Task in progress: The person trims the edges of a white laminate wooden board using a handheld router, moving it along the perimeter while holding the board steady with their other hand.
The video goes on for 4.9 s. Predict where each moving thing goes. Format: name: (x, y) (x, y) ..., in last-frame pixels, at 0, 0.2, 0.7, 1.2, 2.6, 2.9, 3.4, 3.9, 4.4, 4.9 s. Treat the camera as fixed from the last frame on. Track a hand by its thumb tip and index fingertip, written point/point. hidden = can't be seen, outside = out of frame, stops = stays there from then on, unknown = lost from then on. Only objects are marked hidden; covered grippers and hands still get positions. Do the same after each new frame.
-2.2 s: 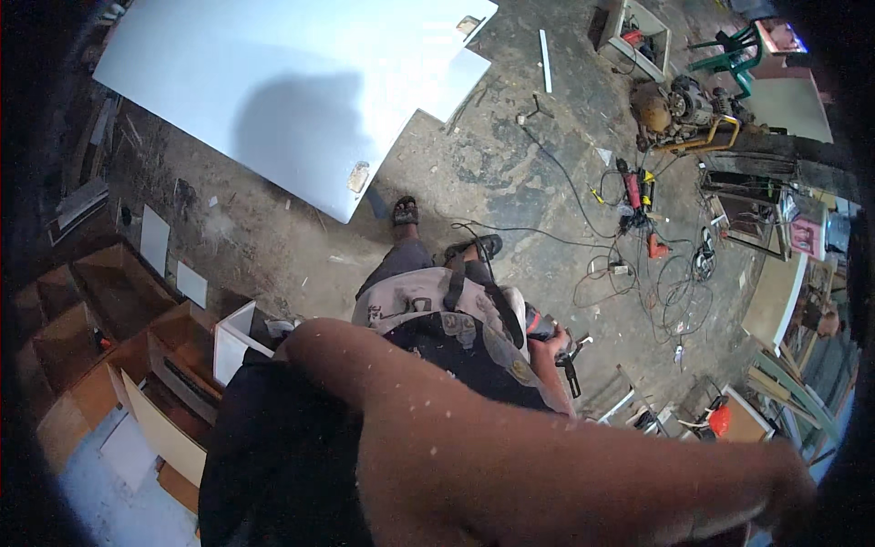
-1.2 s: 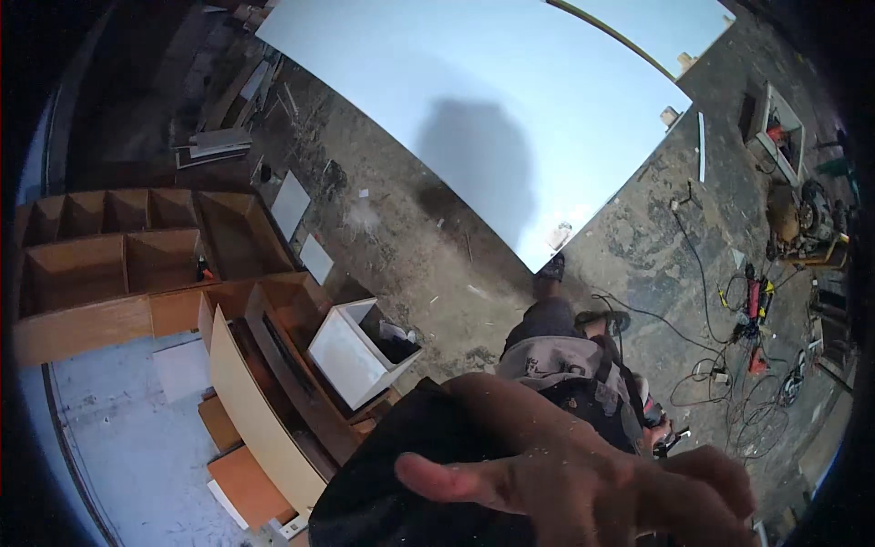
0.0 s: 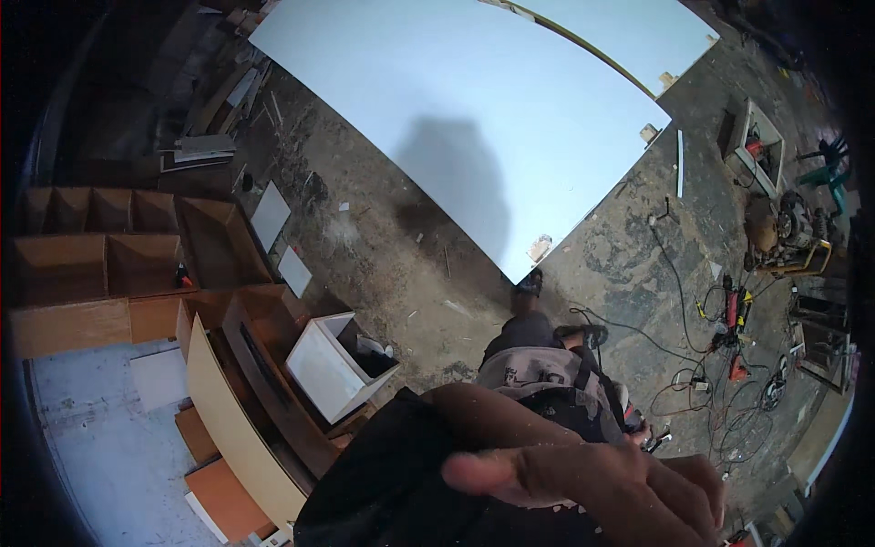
handheld corded trim router: (638, 428) (635, 422) (635, 428) (637, 453) (616, 441) (609, 443) (617, 431) (620, 433) (614, 436) (613, 441)
left hand: (485, 536)/outside outside outside (690, 501)/(750, 446) (459, 341)/(465, 329) (479, 369)/(480, 361) (558, 325)/(557, 322) outside (554, 536)/outside outside
right hand: (644, 418)/(641, 410) (642, 416)/(637, 408) (642, 421)/(636, 413) (641, 420)/(636, 413) (628, 429)/(621, 419) (619, 433)/(615, 424) (628, 420)/(621, 411) (630, 419)/(625, 413) (627, 426)/(620, 418) (626, 430)/(620, 421)

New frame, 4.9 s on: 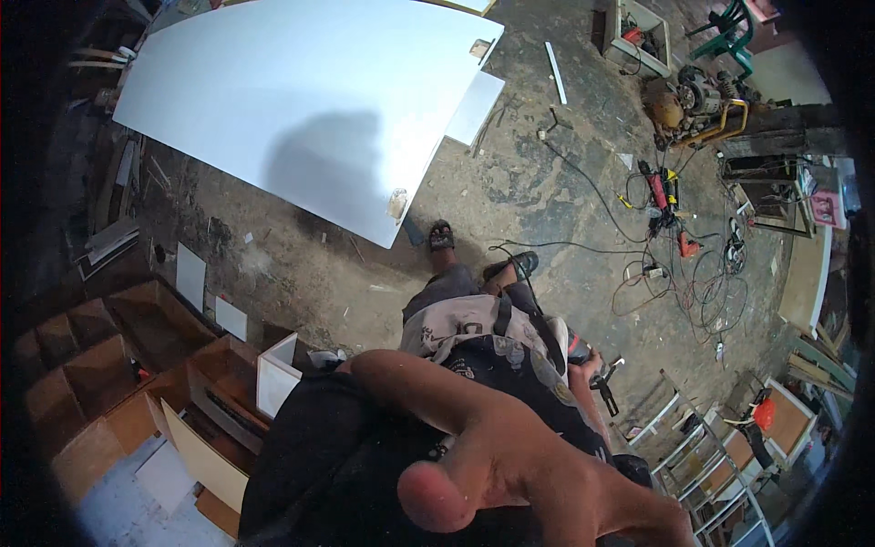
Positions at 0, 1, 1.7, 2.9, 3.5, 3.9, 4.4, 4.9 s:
handheld corded trim router: (585, 360) hidden (594, 352) (608, 290) (585, 274) (575, 254) (558, 243) (562, 250)
left hand: outside (671, 457)/(665, 443) (571, 263)/(571, 264) (547, 427)/(596, 391) (636, 519)/(672, 506) (523, 315)/(531, 308) (611, 305)/(608, 290) (625, 335)/(640, 311)
right hand: (593, 345)/(585, 338) (593, 342)/(581, 334) (602, 337)/(595, 329) (594, 288)/(597, 288) (573, 285)/(598, 272) (565, 267)/(585, 259) (555, 268)/(577, 255) (560, 274)/(579, 261)

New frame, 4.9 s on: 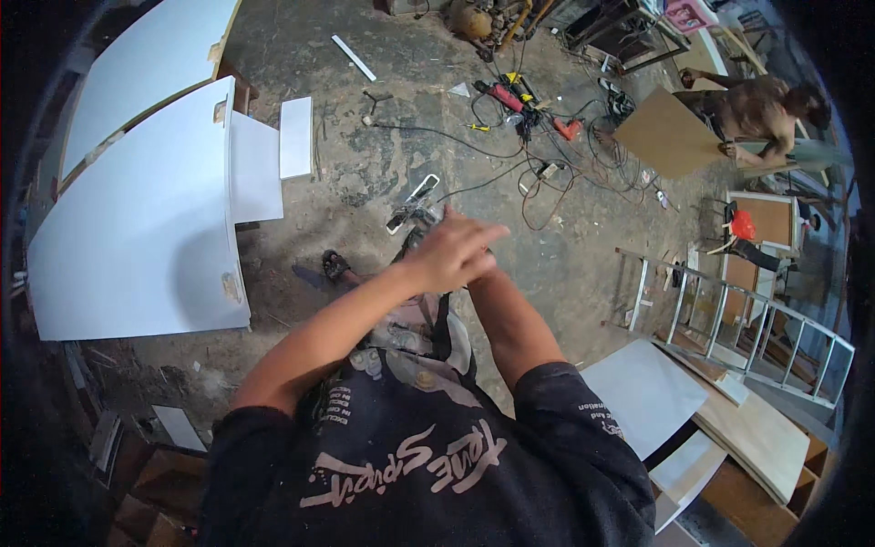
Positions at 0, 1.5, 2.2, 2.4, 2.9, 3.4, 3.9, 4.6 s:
handheld corded trim router: (420, 215) (469, 261) (478, 254) (478, 251) (474, 251) (471, 252) (475, 251) (475, 246)
right hand: (430, 238)/(444, 213) (455, 277)/(477, 269) (465, 270)/(488, 263) (460, 263)/(484, 258) (465, 267)/(488, 262) (455, 265)/(479, 260) (460, 271)/(482, 261) (462, 262)/(486, 252)

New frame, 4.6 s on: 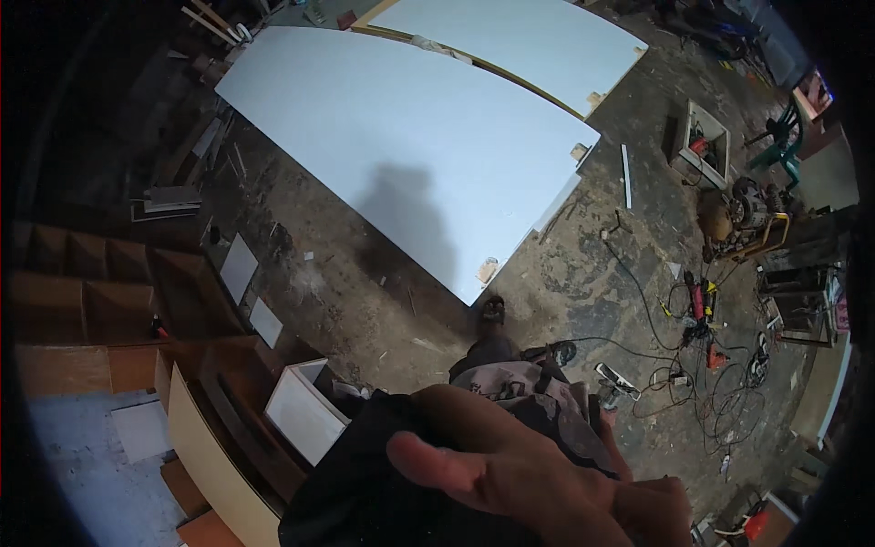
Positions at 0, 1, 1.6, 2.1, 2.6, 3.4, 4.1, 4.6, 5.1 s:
handheld corded trim router: (610, 394) (608, 393) (610, 393) (611, 394) (611, 394) (608, 391) (606, 393) (629, 413) (643, 401)
right hand: (594, 397)/(610, 403) (594, 399)/(608, 399) (605, 405)/(620, 408) (594, 401)/(614, 405) (597, 402)/(610, 405) (595, 400)/(608, 401) (591, 402)/(600, 401) (607, 415)/(616, 415) (630, 408)/(635, 408)

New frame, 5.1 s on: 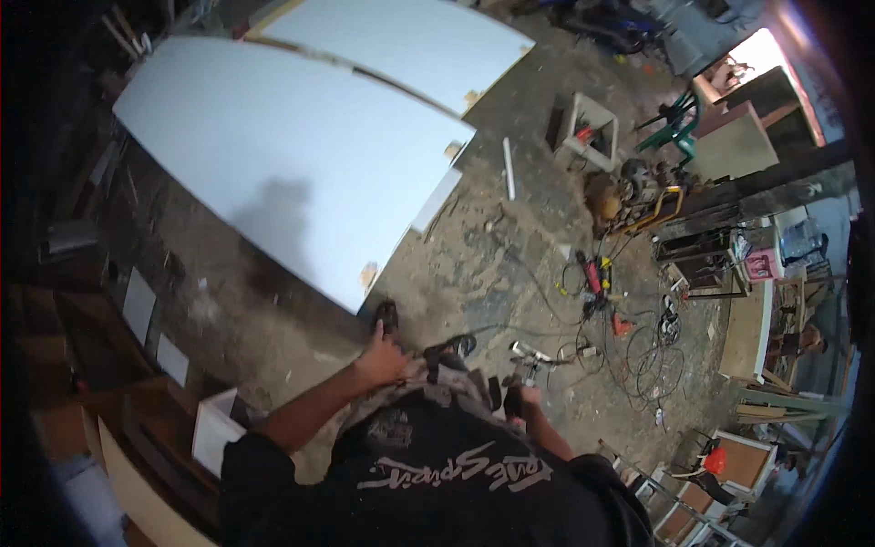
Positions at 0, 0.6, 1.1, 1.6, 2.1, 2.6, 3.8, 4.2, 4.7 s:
handheld corded trim router: (526, 372) (490, 373) (501, 380) (489, 376) (492, 371) (498, 364) (493, 369) (498, 369) (498, 375)
right hand: (515, 381)/(521, 380) (471, 388)/(477, 384) (482, 389)/(487, 391) (480, 385)/(491, 389) (479, 384)/(488, 384) (481, 368)/(490, 368) (484, 383)/(493, 382) (484, 388)/(493, 387) (486, 392)/(495, 391)

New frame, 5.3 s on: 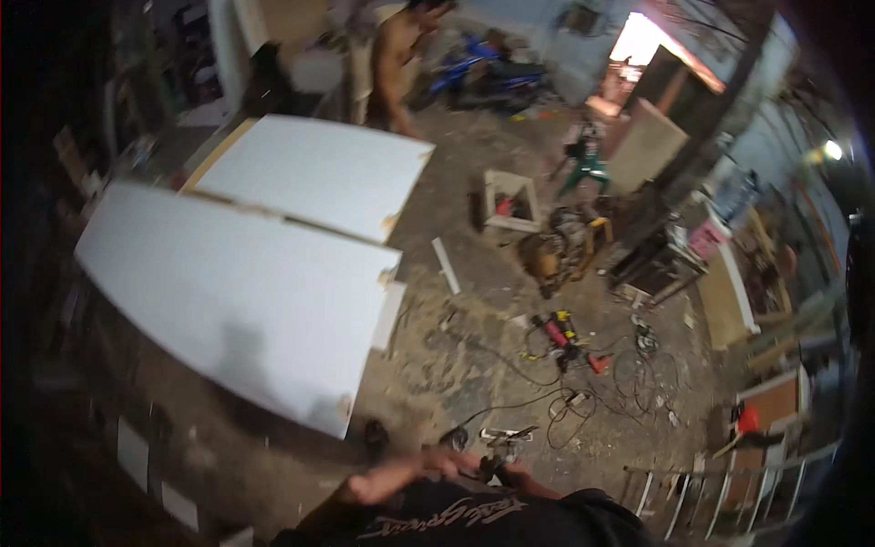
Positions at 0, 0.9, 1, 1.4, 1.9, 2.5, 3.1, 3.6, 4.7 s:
handheld corded trim router: (502, 453) (493, 454) (493, 450) (470, 412) (442, 335) (422, 304) (419, 298) (424, 297) (425, 293)
left hand: (356, 479)/(460, 470) (451, 473)/(468, 478) (446, 474)/(464, 480) (394, 470)/(405, 456) (360, 348)/(349, 328) (357, 290)/(340, 273) (397, 318)/(373, 288) (393, 312)/(374, 290) (390, 310)/(375, 293)
right hand: (495, 468)/(496, 463) (485, 468)/(488, 468) (486, 469)/(489, 466) (463, 425)/(477, 416) (441, 357)/(449, 323) (430, 324)/(432, 297) (428, 314)/(427, 292) stops

